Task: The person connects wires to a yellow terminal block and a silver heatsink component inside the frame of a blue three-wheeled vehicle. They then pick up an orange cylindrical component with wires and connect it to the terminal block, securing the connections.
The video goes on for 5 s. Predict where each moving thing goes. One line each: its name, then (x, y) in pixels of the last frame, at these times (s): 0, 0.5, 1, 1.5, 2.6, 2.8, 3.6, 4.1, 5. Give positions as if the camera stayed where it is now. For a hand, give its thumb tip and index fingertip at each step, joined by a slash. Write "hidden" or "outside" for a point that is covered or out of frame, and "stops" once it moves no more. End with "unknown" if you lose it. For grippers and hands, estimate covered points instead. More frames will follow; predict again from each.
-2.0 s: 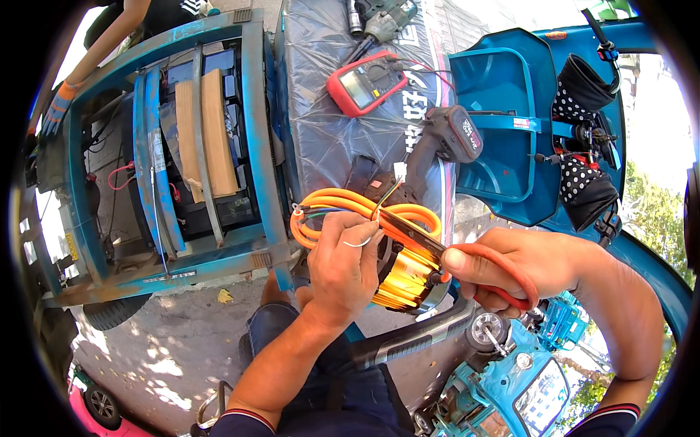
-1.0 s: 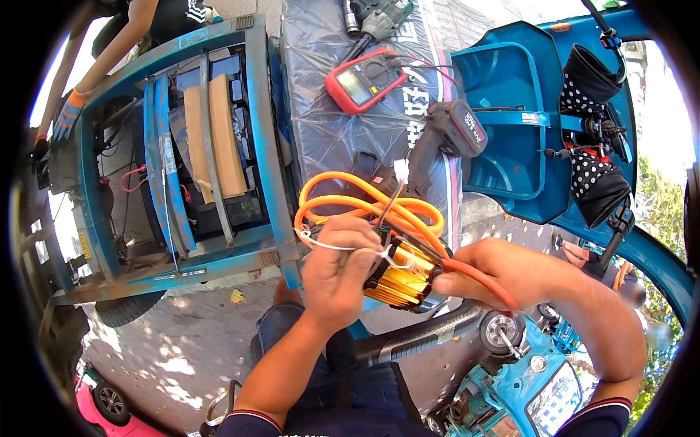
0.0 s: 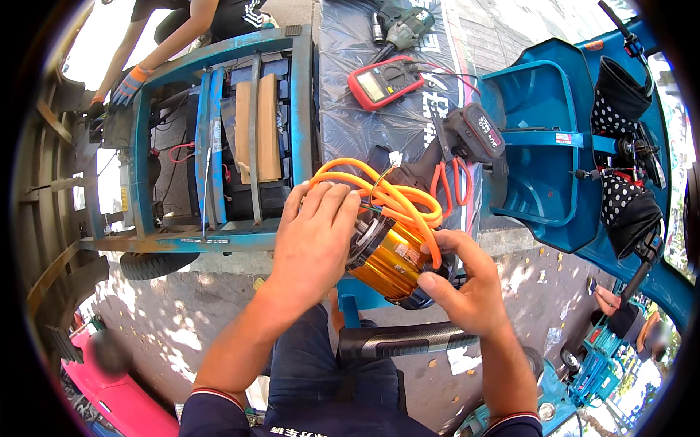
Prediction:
orange cylindrical motor: (396, 260) (391, 272) (247, 312) (179, 317) (185, 315) (160, 274) (87, 240) (96, 216) (118, 214)
orange motor cable with wire ends: (377, 194) (323, 232) (197, 241) (162, 248) (160, 299) (157, 280) (75, 253) (76, 258) (94, 261)
small black shaft cap: hidden hidden hidden hidden (171, 355) (184, 358) (107, 300) (106, 306) (102, 304)
left hand: (347, 229)/(351, 199) (256, 284)/(246, 273) (195, 351)/(204, 359) (186, 295)/(196, 304) (176, 351)/(179, 354) (187, 356)/(191, 361) (105, 303)/(109, 302) (103, 307)/(107, 303) (98, 309)/(102, 301)
right hand: (426, 273)/(432, 239) (423, 253)/(415, 258) (233, 364)/(243, 360) (157, 355)/(170, 358) (160, 351)/(174, 354) (135, 314)/(151, 317) (64, 269)/(73, 270) (74, 244)/(83, 246) (106, 233)/(107, 229)

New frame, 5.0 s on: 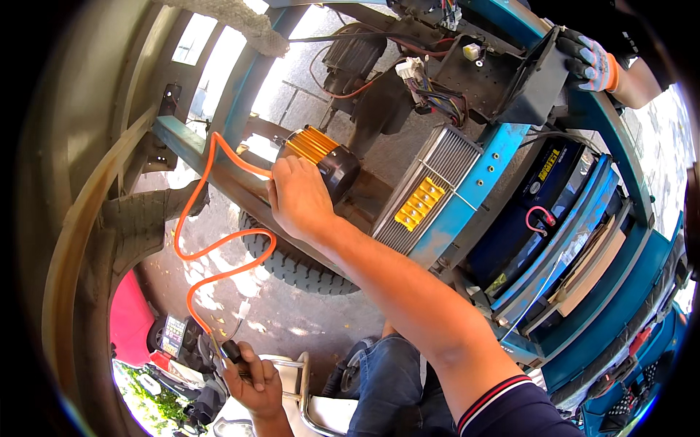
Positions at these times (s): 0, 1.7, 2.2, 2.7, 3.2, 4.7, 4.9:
orange cylindrical motor: (319, 162) (327, 163) (327, 163) (327, 163) (327, 163) (312, 138) (318, 117)
orange motor cable with wire ends: (219, 243) (288, 287) (301, 299) (285, 273) (272, 241) (351, 175) (337, 208)
small black shaft cap: (233, 353) (485, 320) (565, 298) (587, 260) hidden hidden hidden
left hand: (221, 363)/(234, 346) (386, 333)/(397, 325) (371, 310)/(374, 307) (400, 294)/(402, 287) (424, 275)/(431, 270) (417, 304)/(410, 292) (434, 316)/(447, 343)
right hand: (271, 186)/(277, 178) (496, 317)/(483, 304) (565, 306)/(571, 295) (586, 268)/(594, 255) (442, 262)/(431, 246) (446, 251)/(431, 268) (481, 228)/(435, 246)

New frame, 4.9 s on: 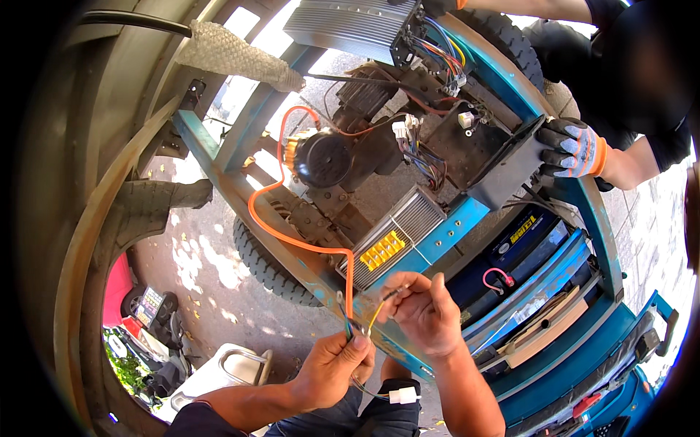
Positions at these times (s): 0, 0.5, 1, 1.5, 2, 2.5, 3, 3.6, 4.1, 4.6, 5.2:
orange cylindrical motor: (317, 158) (333, 155) (333, 151) (318, 155) (297, 147) (313, 141) (316, 139) (332, 148) (325, 148) stops
orange motor cable with wire ends: (312, 247) (333, 292) (363, 270) (334, 324) (376, 295) (348, 304) (364, 290) (354, 289) (348, 291) (338, 281) (342, 308)
left hand: (367, 343)/(375, 366) (395, 311)/(422, 304) (291, 133)/(290, 149) (229, 141)/(235, 155) (231, 136)/(239, 148) (271, 133)/(274, 147) (295, 191)/(285, 178) (268, 200)/(257, 213) (274, 213)/(264, 222) (271, 218)/(266, 209) (399, 285)/(402, 234)
right hand: (420, 286)/(381, 291) (413, 371)/(390, 392) (449, 368)/(416, 403) (461, 371)/(426, 408) (445, 376)/(414, 409) (390, 376)/(367, 406) (417, 352)/(382, 370) (349, 336)/(348, 352) (340, 347)/(345, 355) (338, 346)/(344, 342) (347, 328)/(359, 325)

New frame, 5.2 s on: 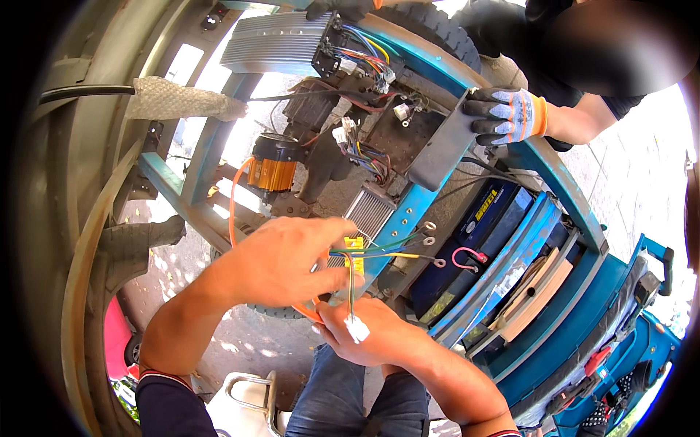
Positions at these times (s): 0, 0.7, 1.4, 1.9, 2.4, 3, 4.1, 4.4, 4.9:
orange motor cable with wire ends: (308, 309) (322, 306) (311, 282) (315, 277) (302, 284) (313, 286) (350, 316) (339, 318) (310, 284)
yellow terminal block: (354, 256) (354, 256) (354, 256) (354, 256) (354, 256) (351, 253) (416, 274) (406, 274) (405, 275)
left hand: (350, 278)/(347, 230) (330, 255)/(322, 252) (316, 222)/(292, 234) (312, 214)/(279, 238) (295, 222)/(269, 238) (328, 248)/(297, 252) (366, 295)/(317, 304) (359, 291)/(310, 299) (357, 287)/(339, 279)
right hand: (321, 329)/(333, 325) (401, 245)/(387, 233) (363, 230)/(360, 200) (363, 210)/(340, 212) (385, 272)/(380, 255) (351, 272)/(370, 262) (438, 291)/(417, 262) (428, 291)/(405, 266) (422, 286)/(401, 268)

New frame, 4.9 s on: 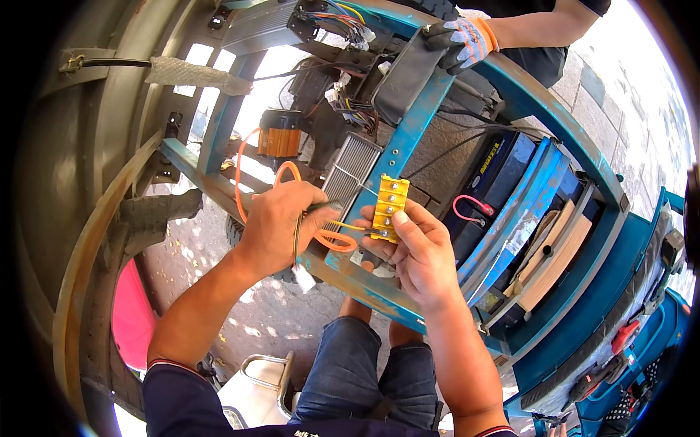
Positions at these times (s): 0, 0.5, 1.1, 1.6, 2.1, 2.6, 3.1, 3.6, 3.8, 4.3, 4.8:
orange motor cable with wire ends: (287, 208) (283, 209) (312, 224) (270, 184) (273, 185) (267, 199) (266, 191) (259, 194) (258, 186) (275, 182) (271, 190)
yellow terminal block: (389, 209) (379, 207) (373, 196) (361, 191) (363, 188) (362, 188) (361, 184) (363, 183) (374, 180) (374, 182) (362, 190)
left hand: (333, 212)/(315, 204) (328, 224)/(308, 216) (323, 206)/(322, 188) (337, 213)/(333, 206) (340, 210)/(336, 207) (350, 210)/(343, 212) (349, 205)/(335, 207) (332, 199)/(344, 174) (342, 207)/(348, 192) (360, 209)/(353, 215) (347, 222)/(323, 226)
right hand: (400, 210)/(380, 196) (390, 213)/(375, 196) (377, 215)/(374, 191) (367, 211)/(363, 188) (368, 211)/(363, 187) (366, 205)/(363, 192) (368, 198)/(362, 186) (369, 199)/(360, 188) (378, 197)/(369, 184) (376, 199)/(369, 185) (365, 206)/(359, 194)

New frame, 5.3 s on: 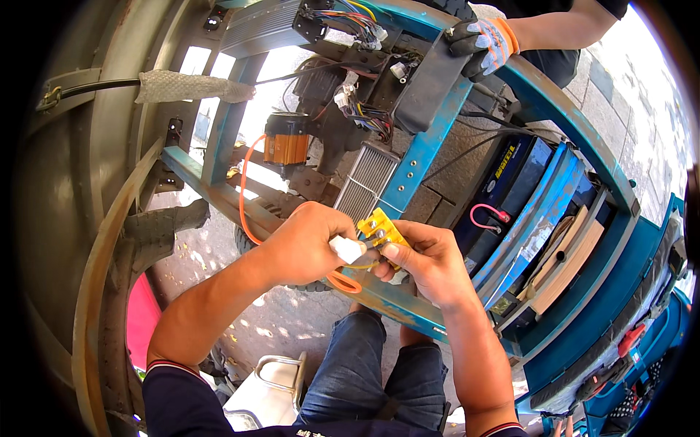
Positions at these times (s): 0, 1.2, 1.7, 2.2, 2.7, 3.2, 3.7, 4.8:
orange motor cable with wire ends: (284, 251) (281, 235) (281, 223) (312, 222) (305, 194) (310, 163) (317, 160) (319, 164)
yellow terminal block: (383, 235) (361, 175) (352, 164) (344, 142) (335, 113) (359, 80) (374, 79) (381, 81)
red and black wires with ring terminals: (371, 73) (371, 73) (371, 73) (371, 73) (371, 73) (371, 73) (389, 58) (389, 62)
left hand: (360, 248)/(345, 248) (349, 190)/(344, 173) (347, 179)/(336, 162) (337, 154)/(330, 136) (327, 120)/(327, 108) (346, 85)/(347, 84) (362, 82)/(360, 79) (372, 84)/(374, 84)
right hand: (385, 246)/(374, 232) (373, 189)/(377, 172) (364, 171)/(368, 158) (354, 151)/(359, 141) (339, 137)/(359, 115) (389, 19)/(393, 19) (416, 53)/(407, 56) (399, 60)/(397, 60)

